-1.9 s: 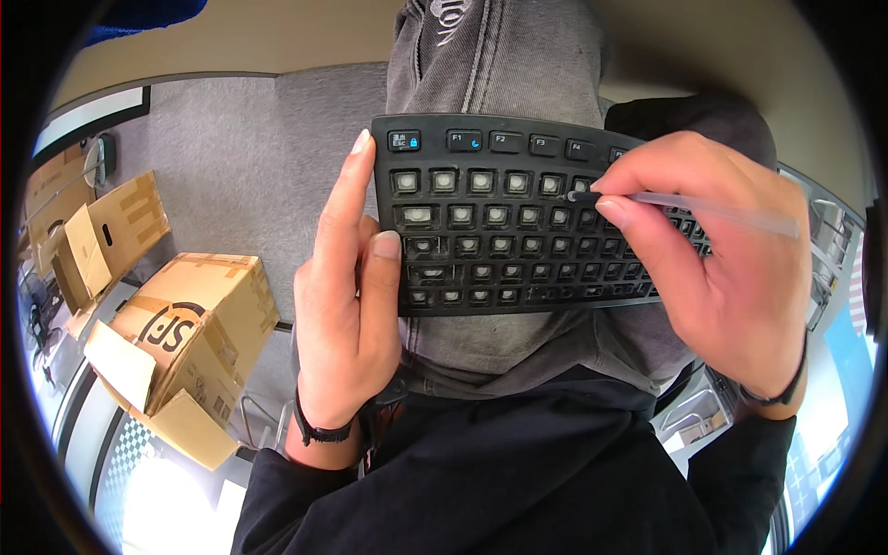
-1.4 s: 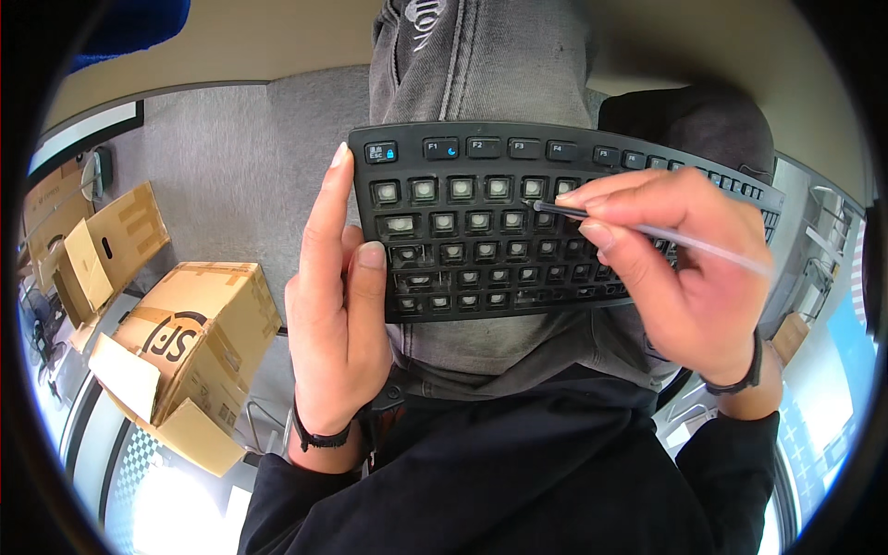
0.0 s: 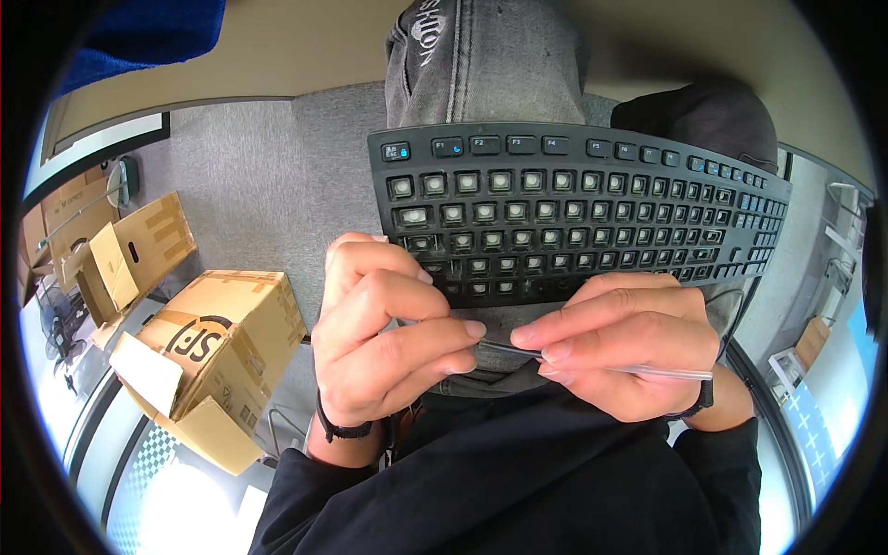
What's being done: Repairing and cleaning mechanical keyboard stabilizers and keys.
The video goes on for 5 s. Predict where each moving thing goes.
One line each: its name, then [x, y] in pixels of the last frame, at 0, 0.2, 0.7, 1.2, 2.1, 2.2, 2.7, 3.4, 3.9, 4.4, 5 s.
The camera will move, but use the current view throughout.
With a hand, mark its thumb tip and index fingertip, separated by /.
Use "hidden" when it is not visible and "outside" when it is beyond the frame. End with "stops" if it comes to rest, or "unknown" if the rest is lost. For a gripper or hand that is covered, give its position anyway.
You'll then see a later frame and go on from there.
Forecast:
small brush with clear handle: [590, 365] [594, 364] [659, 256] [647, 240] [674, 282] [684, 267] [664, 214] [656, 275] [644, 321] [626, 359] [645, 286]
left hand: [489, 378]/[462, 322] [485, 361]/[457, 316] [260, 251]/[277, 237] [382, 237]/[373, 210] [432, 335]/[408, 305] [388, 301]/[381, 290] [397, 261]/[387, 248] [398, 251]/[392, 238] [479, 315]/[459, 286] [487, 331]/[484, 321] [284, 246]/[291, 224]
right hand: [543, 370]/[550, 354] [550, 372]/[561, 353] [626, 251]/[641, 232] [606, 238]/[610, 231] [626, 272]/[648, 257] [637, 252]/[656, 239] [623, 223]/[623, 210] [610, 258]/[622, 245] [603, 325]/[620, 306] [595, 362]/[611, 343] [605, 266]/[617, 253]

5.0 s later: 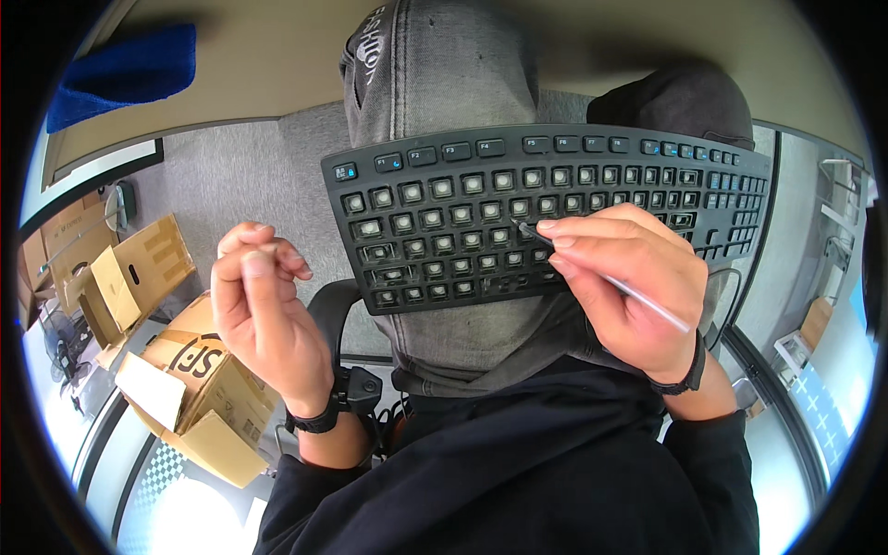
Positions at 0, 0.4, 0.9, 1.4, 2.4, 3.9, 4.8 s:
small brush with clear handle: [601, 273] [588, 314] [568, 401] [664, 276] [672, 259] [655, 237] [623, 383]
left hand: [260, 259]/[264, 240] [292, 275]/[300, 255] [476, 390]/[456, 354] [278, 297]/[306, 301] [322, 247]/[322, 226] [334, 241]/[327, 223] [512, 385]/[497, 363]
right hand: [560, 257]/[565, 243] [552, 291]/[556, 280] [515, 396]/[519, 388] [621, 296]/[638, 265] [626, 245]/[645, 235] [629, 240]/[619, 231] [586, 394]/[593, 380]

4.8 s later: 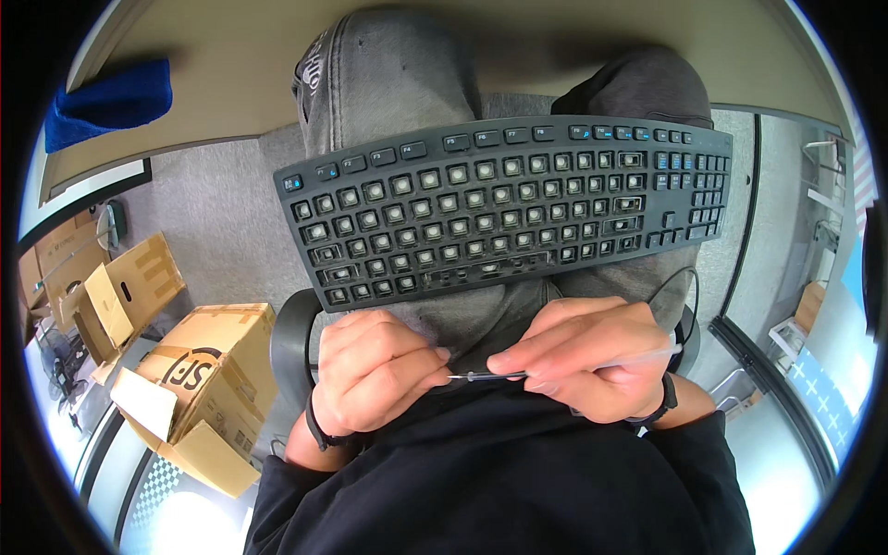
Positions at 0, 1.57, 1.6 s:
small brush with clear handle: [562, 369] [603, 294] [603, 298]
left hand: [459, 376]/[439, 353] [287, 254]/[269, 215] [287, 254]/[269, 215]
right hand: [525, 382]/[526, 366] [580, 272]/[578, 258] [580, 273]/[578, 260]

